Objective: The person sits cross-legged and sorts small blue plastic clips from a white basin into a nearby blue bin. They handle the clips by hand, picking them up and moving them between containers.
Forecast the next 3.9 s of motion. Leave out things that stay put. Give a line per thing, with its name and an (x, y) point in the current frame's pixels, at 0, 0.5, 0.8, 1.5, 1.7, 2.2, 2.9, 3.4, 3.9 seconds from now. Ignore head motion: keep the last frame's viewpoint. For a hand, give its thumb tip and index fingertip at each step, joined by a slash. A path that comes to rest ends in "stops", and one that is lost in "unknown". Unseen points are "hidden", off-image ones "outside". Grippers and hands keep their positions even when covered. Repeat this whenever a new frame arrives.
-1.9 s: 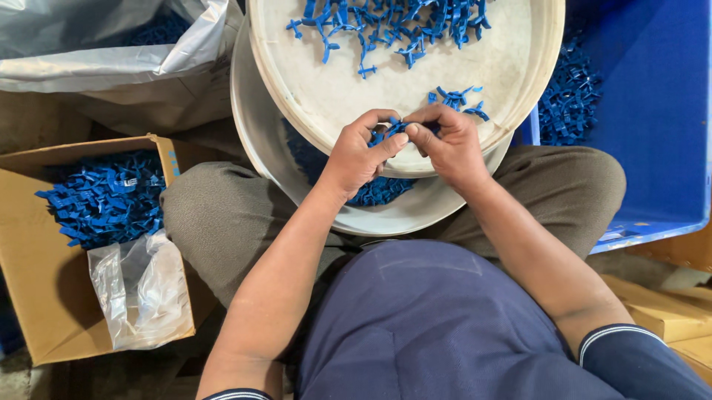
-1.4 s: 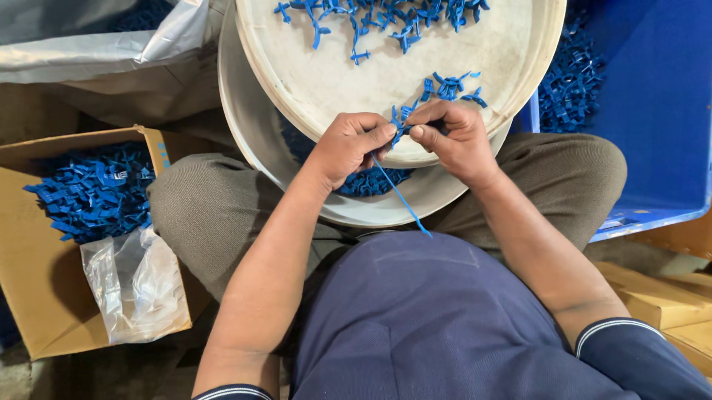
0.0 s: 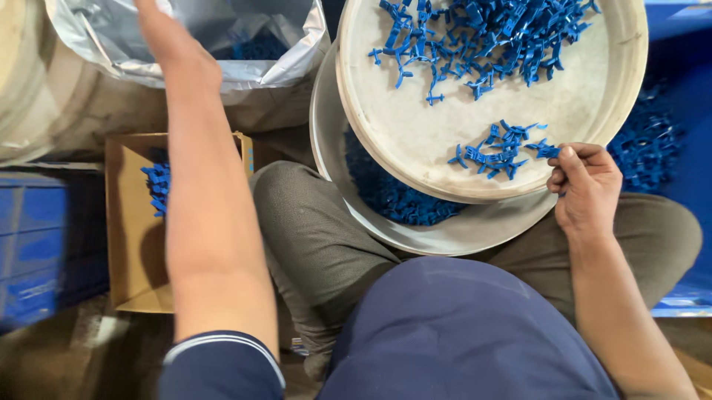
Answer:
small pile of blue plastic clips: (501, 150) (501, 150) (501, 150) (503, 158) (498, 158) (496, 152) (496, 152) (496, 152) (533, 149)
handful of blue plastic clips: hidden hidden hidden hidden hidden (477, 160) (481, 154) (455, 143) (425, 133)
left hand: outside (460, 147)/(457, 138) (469, 156)/(468, 134) (473, 169)/(479, 157) (475, 168)/(478, 156) (488, 165)/(484, 141) (490, 142)/(484, 156) (456, 119)/(464, 125) (404, 83)/(425, 100)
right hand: (567, 150)/(568, 150) (517, 178)/(523, 172) (557, 159)/(566, 151) (520, 156)/(522, 141) (520, 158)/(515, 145) (491, 176)/(498, 146) (495, 153)/(511, 136) (506, 139)/(507, 130) (477, 186)/(476, 170)

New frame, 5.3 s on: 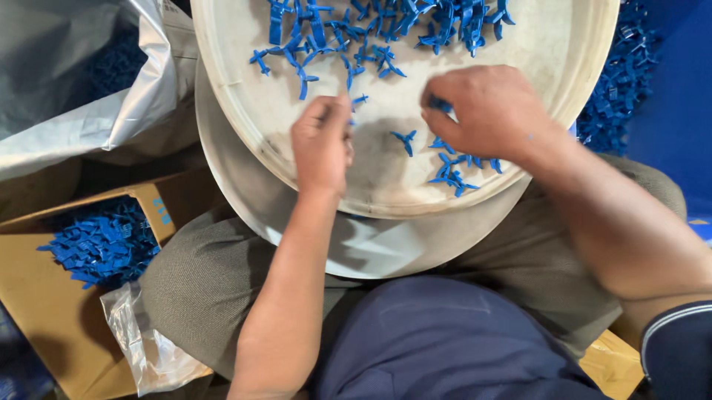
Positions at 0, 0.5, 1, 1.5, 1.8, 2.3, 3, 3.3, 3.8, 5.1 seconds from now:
handful of blue plastic clips: (347, 124) (319, 126) (320, 130) (359, 134) (362, 139) (386, 157) (350, 147) (354, 148) (345, 138) (288, 138)
left hand: (346, 98)/(353, 112) (321, 95)/(317, 90) (323, 96)/(325, 97) (358, 110)/(367, 126) (380, 125)/(379, 133) (407, 149)/(400, 145) (347, 115)/(353, 104) (354, 115)/(357, 104) (331, 100)/(337, 100) (267, 94)/(272, 95)
right hand: (428, 122)/(433, 111) (414, 151)/(424, 135) (391, 146)/(374, 124) (379, 146)/(384, 130) (389, 140)/(387, 122) (419, 162)/(423, 159) (414, 137)/(428, 129) (393, 107)/(382, 77) (385, 106)/(385, 95) (367, 127)/(364, 109)

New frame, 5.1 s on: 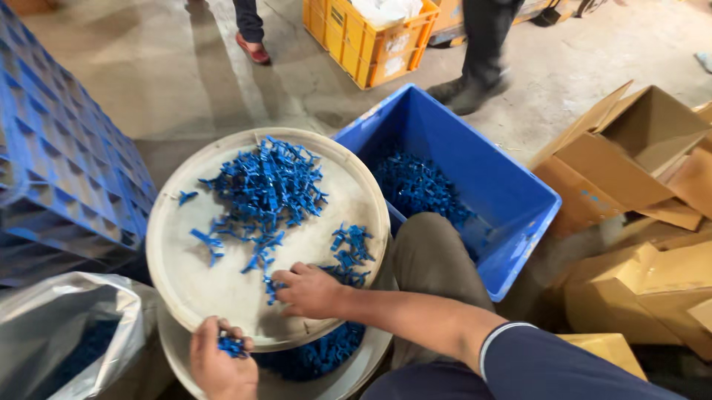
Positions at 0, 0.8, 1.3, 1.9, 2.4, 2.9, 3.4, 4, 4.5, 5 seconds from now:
handful of blue plastic clips: (231, 346) (279, 364) (284, 350) (280, 346) (289, 331) (297, 328) (249, 331) (282, 320) (296, 322) (300, 316)
left hand: (208, 322)/(212, 322) (265, 328)/(270, 329) (273, 322)/(280, 324) (276, 321)/(281, 323) (296, 316)/(301, 331) (287, 303)/(295, 322) (235, 312)/(239, 312) (297, 302)/(299, 311) (306, 309)/(308, 314) (304, 303)/(302, 310)
right hand: (289, 309)/(283, 299) (291, 299)/(288, 292) (290, 309)/(293, 302) (291, 322)/(283, 309) (308, 316)/(296, 310) (316, 305)/(314, 292) (317, 284)/(305, 279) (306, 300)/(300, 296) (316, 280)/(313, 279) (314, 304)/(313, 303)

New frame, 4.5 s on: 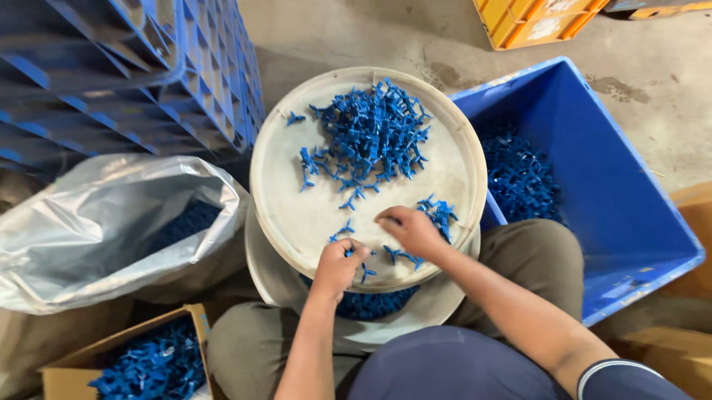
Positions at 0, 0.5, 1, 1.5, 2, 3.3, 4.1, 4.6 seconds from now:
handful of blue plastic clips: (352, 254) (358, 250) (310, 252) (315, 256) (352, 246) (351, 256) (348, 252) (347, 236)
left hand: (365, 246)/(364, 252) (365, 240)/(361, 245) (307, 237)/(302, 233) (304, 223)/(304, 222) (351, 220)/(356, 221) (356, 237)/(356, 231) (358, 231)/(355, 229) (357, 230)/(362, 234)
right hand: (382, 224)/(378, 222) (373, 244)/(371, 243) (396, 224)/(402, 217) (361, 245)/(356, 224) (384, 204)/(370, 194) (386, 232)/(386, 227) (374, 226)/(377, 205) (370, 238)/(358, 221)

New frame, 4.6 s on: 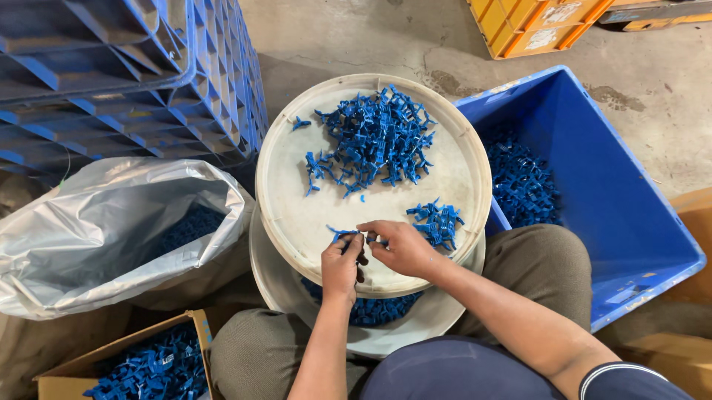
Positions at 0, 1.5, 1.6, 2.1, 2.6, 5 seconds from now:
small pile of blue plastic clips: (436, 224) (436, 224) (436, 224) (436, 224) (436, 224) (332, 267)
handful of blue plastic clips: (349, 244) (358, 239) (355, 238) (226, 240) hidden hidden
left hand: (359, 238)/(364, 243) (373, 234)/(372, 229) (369, 233)/(369, 230) (197, 205)/(181, 205) (234, 230)/(213, 218) unknown
right hand: (373, 247)/(361, 230) (382, 208)/(374, 211) (383, 208)/(375, 211) (433, 217)/(436, 212) (434, 190)/(442, 191) (339, 265)/(338, 250)

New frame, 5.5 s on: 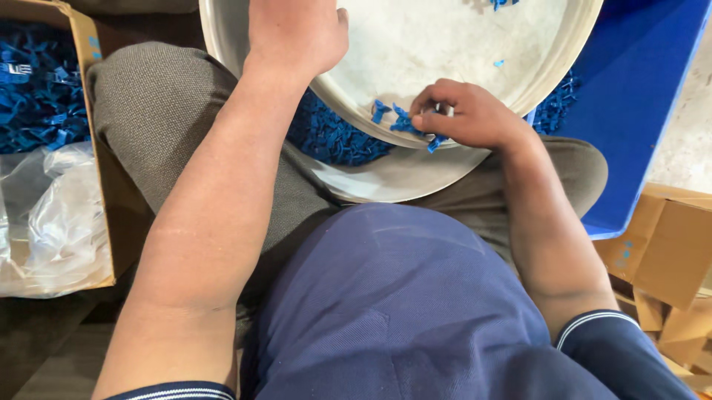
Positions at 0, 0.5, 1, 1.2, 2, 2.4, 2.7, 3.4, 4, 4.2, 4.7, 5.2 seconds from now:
small pile of blue plastic clips: (407, 120) (407, 111) (399, 82) (408, 100) hidden hidden hidden hidden hidden hidden hidden hidden
cluster of blue plastic clips: outside outside outside outside outside outside (382, 69) (410, 47) (446, 56) (445, 49) (440, 59) (435, 66)
right hand: (415, 126)/(410, 114) (461, 91)/(463, 78) (374, 96)/(378, 75) (392, 127)/(383, 98) (462, 93)/(459, 74) (457, 94)/(454, 67) (445, 88)/(449, 62) (443, 66)/(446, 66) (460, 61)/(454, 36) (461, 57)/(454, 46) (457, 70)/(448, 51) (452, 70)/(445, 57)

